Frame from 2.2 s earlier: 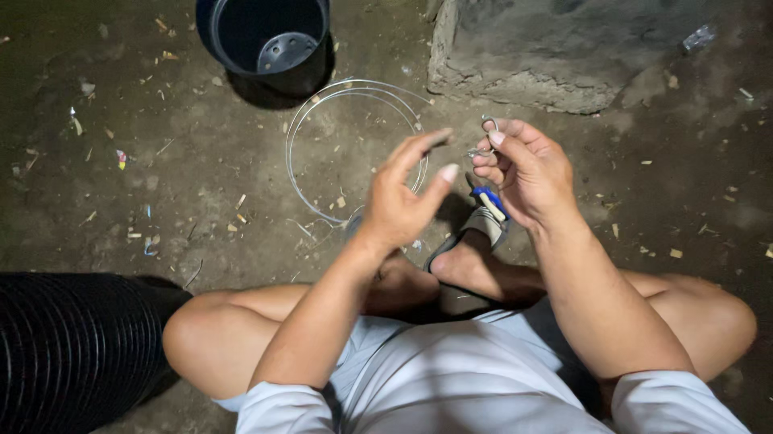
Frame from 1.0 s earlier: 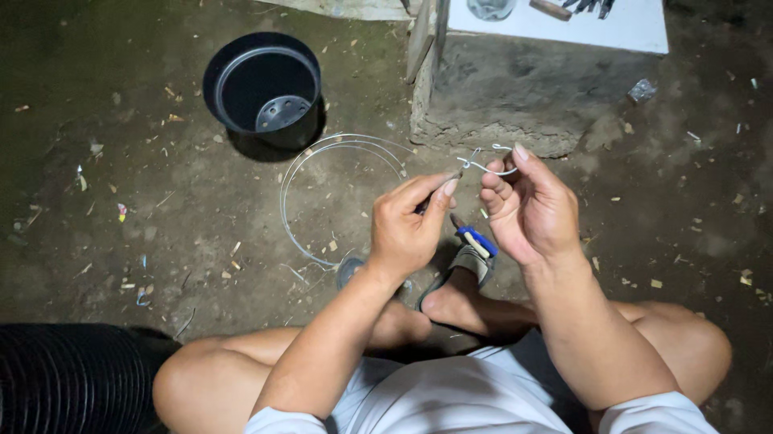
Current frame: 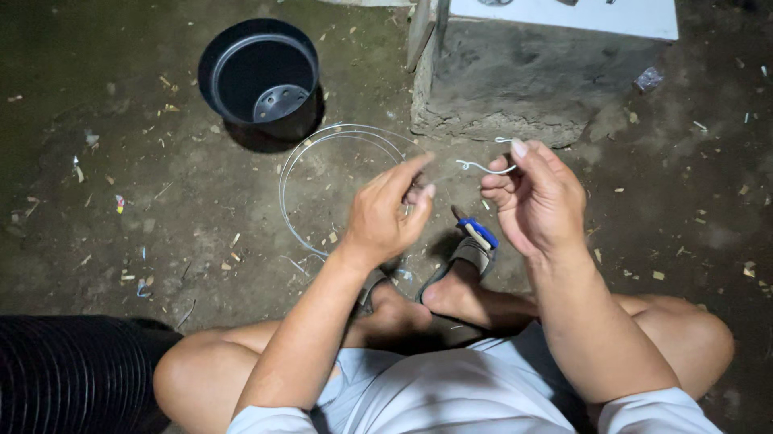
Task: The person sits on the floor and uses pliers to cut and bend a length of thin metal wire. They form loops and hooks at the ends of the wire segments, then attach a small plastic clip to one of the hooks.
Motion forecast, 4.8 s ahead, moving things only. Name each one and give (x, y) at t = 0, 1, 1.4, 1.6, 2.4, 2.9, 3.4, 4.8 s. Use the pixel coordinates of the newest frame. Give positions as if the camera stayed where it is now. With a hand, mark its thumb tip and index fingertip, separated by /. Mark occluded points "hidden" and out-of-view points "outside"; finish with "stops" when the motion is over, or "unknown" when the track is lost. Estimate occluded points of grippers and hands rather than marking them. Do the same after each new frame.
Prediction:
bent wire hook: (493, 168) (448, 187) (441, 189) (437, 187) (416, 196) (406, 201) (428, 229) (350, 188)
left hand: (431, 188)/(429, 152) (428, 207)/(438, 199) (423, 204)/(434, 205) (420, 202)/(437, 201) (392, 205)/(404, 200) (392, 211)/(397, 215) (414, 234)/(418, 244) (331, 214)/(333, 204)
right hand: (525, 150)/(518, 154) (454, 175)/(454, 184) (454, 176)/(456, 186) (449, 175)/(451, 186) (356, 236)/(360, 197) (424, 191)/(432, 171) (432, 222)/(428, 230) (442, 192)/(439, 188)

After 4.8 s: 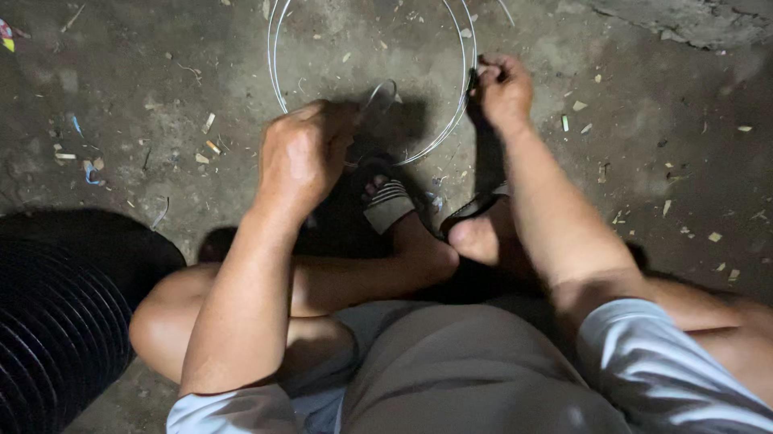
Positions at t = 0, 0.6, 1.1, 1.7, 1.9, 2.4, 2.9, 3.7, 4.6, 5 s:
bent wire hook: (382, 92) (378, 96) (382, 101) (393, 106) (393, 108) (383, 58) (358, 45) (537, 126) (539, 174) (526, 156)
short thin wire piece: hidden hidden hidden hidden hidden hidden hidden (488, 215) (488, 196) (481, 176)
left hand: (347, 134)/(352, 116) (351, 125)/(351, 116) (352, 124)/(361, 111) (363, 137)/(369, 123) (365, 141)/(368, 126) (349, 112)/(354, 98) (332, 112)/(334, 90) (463, 185)/(478, 157) (472, 213)/(487, 188) (460, 197)/(469, 175)
right hand: (483, 72)/(480, 63) (470, 87)/(477, 90) (496, 76)/(500, 73) (476, 110)/(479, 118) (473, 111)/(477, 115) (486, 101)/(473, 95) outside (486, 230)/(468, 219) (489, 214)/(473, 216) (496, 213)/(499, 179)

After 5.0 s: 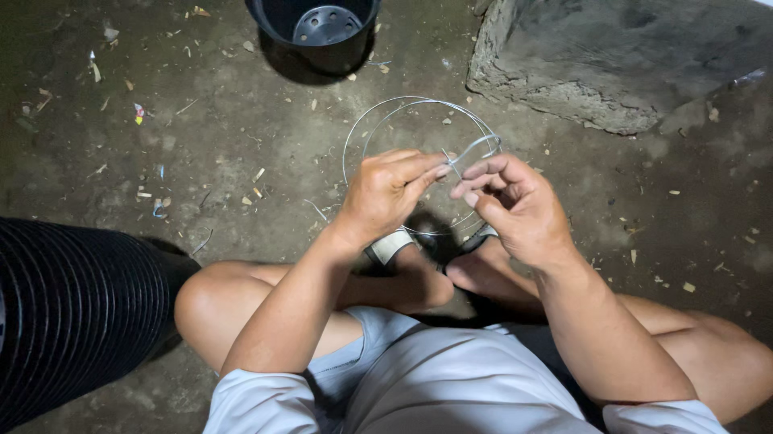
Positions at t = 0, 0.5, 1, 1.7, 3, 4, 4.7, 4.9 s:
bent wire hook: (477, 143) (468, 138) (470, 148) (478, 162) (484, 163) (489, 163) (487, 156) (487, 155)
short thin wire piece: (457, 171) (433, 144) (433, 142) (438, 138) (453, 143) (456, 142) (454, 145) (455, 149)
left hand: (440, 173)/(445, 158) (437, 169)/(443, 150) (439, 177)/(448, 154) (446, 186)/(456, 166) (448, 192)/(462, 169) (453, 192)/(463, 171) (461, 191)/(466, 162) (452, 191)/(461, 171)
right hand: (469, 198)/(468, 174) (462, 189)/(460, 180) (461, 187)/(456, 179) (469, 184)/(465, 178) (475, 182)/(473, 181) (474, 182)/(477, 157) (478, 174)/(480, 167) (480, 170)/(480, 168)

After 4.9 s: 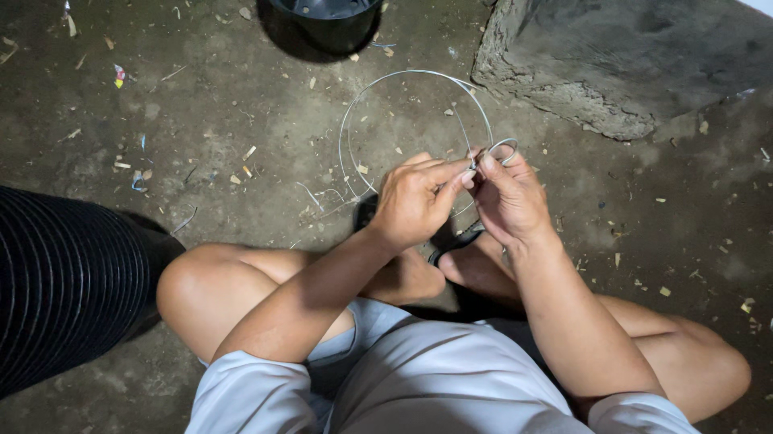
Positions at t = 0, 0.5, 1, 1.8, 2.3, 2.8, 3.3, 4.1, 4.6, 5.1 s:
bent wire hook: (499, 146) (501, 159) (503, 163) (495, 151) (482, 154) (478, 152) (477, 161) (465, 163) (474, 191) (483, 190)
short thin wire piece: (466, 137) hidden hidden (469, 170) (456, 166) (452, 164) (452, 168) (448, 167) (460, 179) (458, 180)
left hand: (461, 181)/(472, 161) (465, 184)/(470, 184) (465, 182)/(478, 188) (458, 174)/(470, 181) (447, 167)/(449, 167) (443, 169)/(445, 164) (437, 177)/(446, 166) (437, 173)/(437, 168) (441, 193)/(454, 180) (450, 193)/(459, 181)
right hand: (489, 162)/(489, 159) (487, 169)/(489, 164) (491, 169)/(490, 166) (499, 168)/(484, 150) (461, 181)/(461, 167) (462, 181)/(454, 168) (461, 184)/(451, 192) (475, 214)/(466, 186) (472, 174)/(469, 173) (459, 184)/(450, 188)

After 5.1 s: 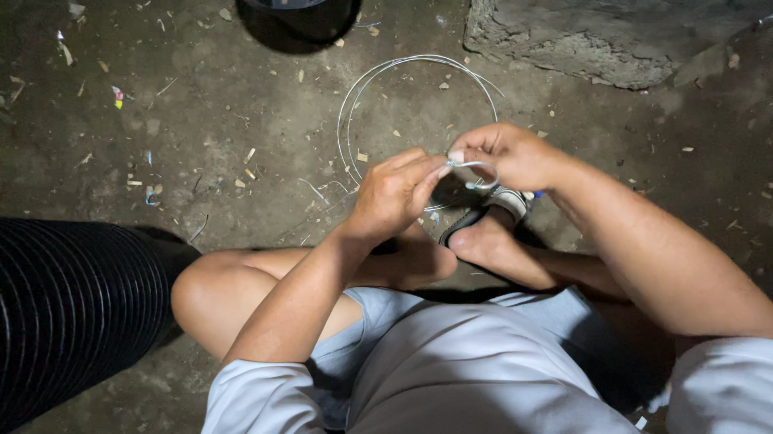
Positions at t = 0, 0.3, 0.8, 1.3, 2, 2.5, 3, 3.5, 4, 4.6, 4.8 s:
bent wire hook: (476, 168) (465, 149) (462, 144) (452, 158) (476, 165) (472, 149) (477, 160) (482, 171) (478, 179) (475, 194) (474, 196)
left hand: (442, 175)/(449, 161) (432, 158)/(437, 152) (428, 154)/(435, 145) (437, 171)/(439, 166) (443, 176)/(449, 165) (440, 163)/(447, 154) (443, 175)/(445, 169) (449, 181)/(455, 171) (446, 179)/(453, 158) (454, 168)/(449, 190) (455, 173)/(449, 196)
right hand: (455, 163)/(447, 168) (464, 176)/(454, 183) (463, 204)/(460, 177) (457, 156)/(465, 146) (460, 153)/(458, 156) (476, 187)/(477, 180) (475, 149)/(474, 144) (462, 155)/(465, 154) (474, 167)/(462, 180) (473, 185)/(463, 186) (474, 190)/(464, 185)

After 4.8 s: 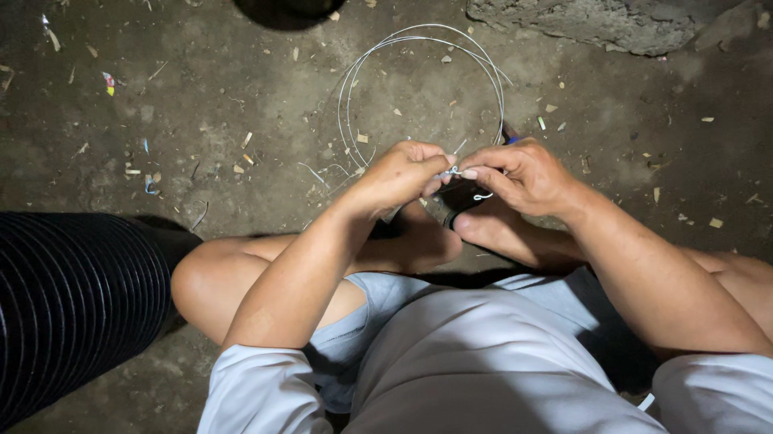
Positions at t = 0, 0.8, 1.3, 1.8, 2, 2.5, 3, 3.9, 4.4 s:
short thin wire piece: (457, 152) (450, 166) (462, 181) (462, 169) (463, 176) (465, 167) (460, 165) (460, 170) (465, 164)
left hand: (452, 157)/(447, 181) (453, 175)/(456, 168) (456, 173)/(460, 180) (458, 171)/(456, 150) (454, 174)/(454, 155) (456, 173)/(458, 170) (459, 165)/(450, 190) (458, 176)/(460, 174) (459, 178)/(461, 161)
right hand: (471, 174)/(461, 170) (479, 168)/(472, 171) (478, 169)/(471, 178) (477, 158)/(473, 177) (477, 162)/(473, 180) (480, 172)/(474, 180) (478, 180)/(472, 175) (484, 171)/(477, 173) (480, 168)/(479, 185)

